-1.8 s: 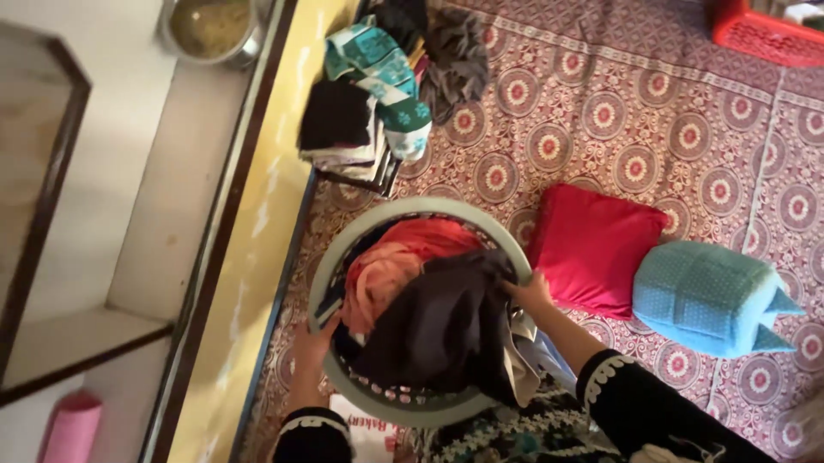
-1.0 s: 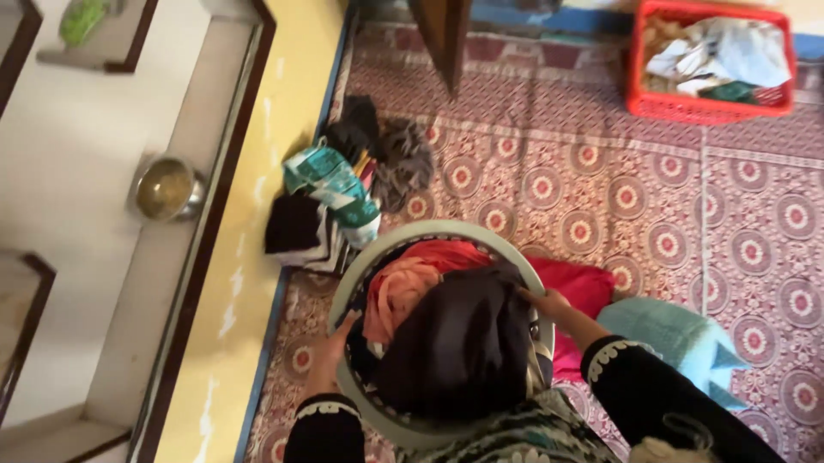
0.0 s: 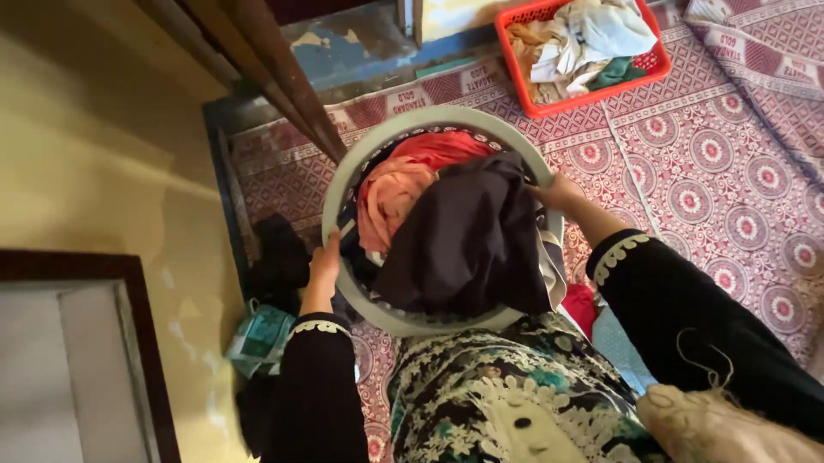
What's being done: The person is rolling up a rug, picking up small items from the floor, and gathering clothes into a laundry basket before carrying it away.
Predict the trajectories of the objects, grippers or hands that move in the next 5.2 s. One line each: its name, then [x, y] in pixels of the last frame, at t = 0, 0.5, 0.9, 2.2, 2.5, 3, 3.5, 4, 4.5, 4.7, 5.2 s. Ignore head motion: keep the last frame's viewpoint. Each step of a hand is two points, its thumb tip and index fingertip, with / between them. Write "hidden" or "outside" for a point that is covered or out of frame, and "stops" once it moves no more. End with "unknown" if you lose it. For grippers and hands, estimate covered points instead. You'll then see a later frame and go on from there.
round grey laundry basket of clothes: [442, 224] [457, 180] [447, 89] outside outside outside outside outside outside outside outside
left hand: [335, 230]/[329, 248] [364, 192]/[351, 205] [353, 100]/[344, 131] [254, 34]/[271, 62] [278, 4]/[291, 36] outside outside outside outside outside outside
right hand: [524, 190]/[550, 186] [536, 155]/[554, 146] [524, 61]/[540, 59] outside outside outside outside outside outside outside outside

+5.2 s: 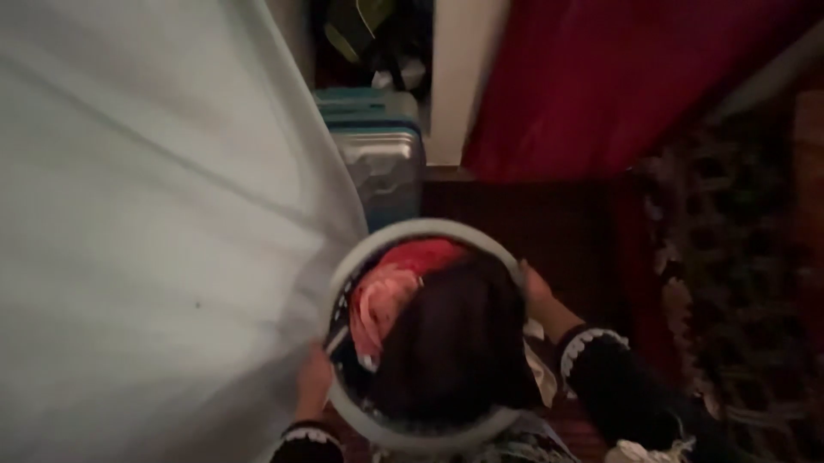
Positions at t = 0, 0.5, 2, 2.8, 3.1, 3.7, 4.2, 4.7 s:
round grey laundry basket of clothes: [430, 336] [323, 303] outside hidden hidden hidden hidden hidden
left hand: [323, 337]/[329, 347] [221, 286]/[220, 267] [73, 210]/[102, 198] [448, 377]/[494, 397] outside unknown
right hand: [530, 258]/[517, 271] [433, 265]/[425, 270] [254, 223]/[246, 214] outside outside unknown

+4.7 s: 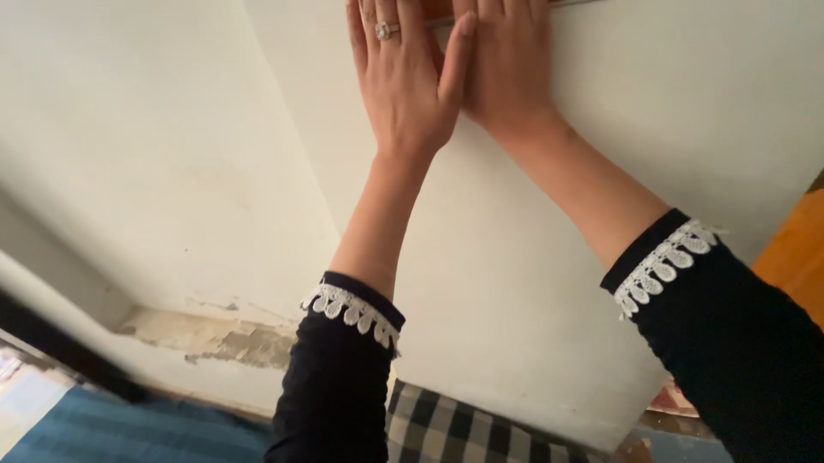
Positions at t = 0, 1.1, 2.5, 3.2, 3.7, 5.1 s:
left hand: [468, 20]/outside [513, 96]/[462, 23] outside outside outside outside
right hand: [456, 30]/outside [472, 98]/[495, 18] outside outside outside outside

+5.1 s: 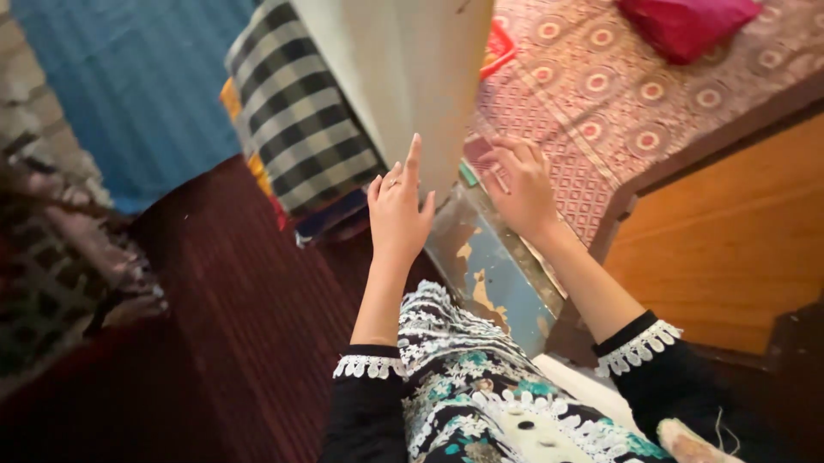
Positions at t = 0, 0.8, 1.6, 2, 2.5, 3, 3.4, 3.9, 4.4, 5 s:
left hand: [432, 195]/[412, 138] outside outside outside outside outside outside outside outside outside
right hand: [488, 176]/[485, 163] outside outside outside outside outside outside outside outside outside

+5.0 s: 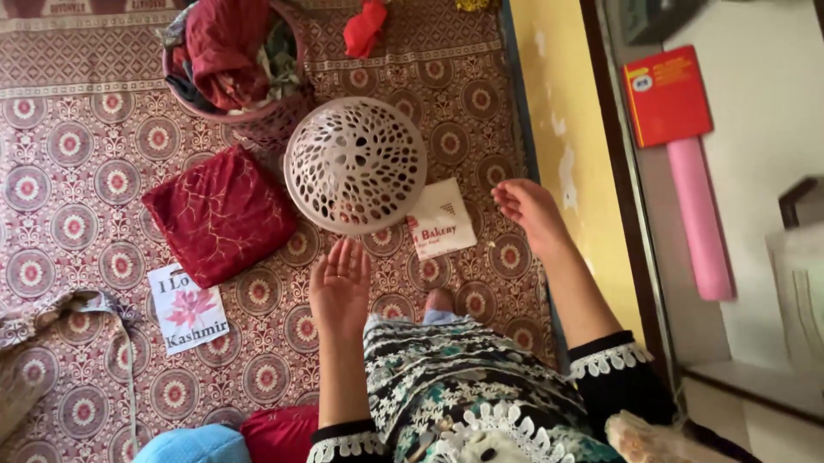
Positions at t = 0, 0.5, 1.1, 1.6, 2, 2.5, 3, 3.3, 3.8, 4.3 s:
left hand: [319, 260]/[336, 243] [267, 173]/[283, 163] [205, 118]/[220, 103] [141, 249]/[141, 230] [6, 416]/outside outside outside outside outside outside
right hand: [507, 186]/[499, 190] [433, 117]/[425, 125] [430, 94]/[423, 93] [318, 114]/[312, 114] [181, 161]/[169, 163] [37, 149]/[20, 155] outside outside outside outside

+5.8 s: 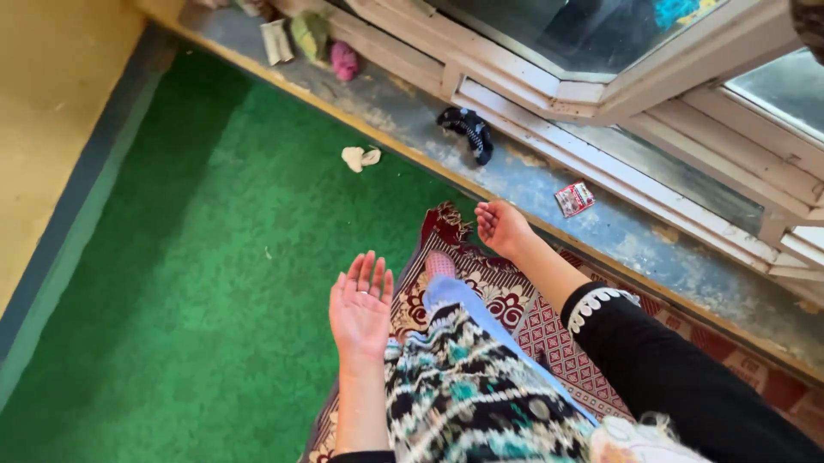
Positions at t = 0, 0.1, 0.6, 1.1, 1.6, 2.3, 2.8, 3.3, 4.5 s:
black sock with grey flower pattern: [471, 130] [471, 130] [471, 130] [474, 133] [397, 159] [198, 203] outside outside outside
left hand: [341, 274]/[359, 259] [355, 239]/[372, 228] [367, 234]/[380, 232] [374, 240]/[388, 241] [372, 204]/[380, 204] [176, 264]/[144, 249] outside outside outside
right hand: [488, 203]/[482, 204] [487, 193]/[482, 195] [475, 174]/[481, 164] [484, 142]/[487, 146] [411, 163]/[408, 168] [172, 204]/[199, 202] outside outside outside

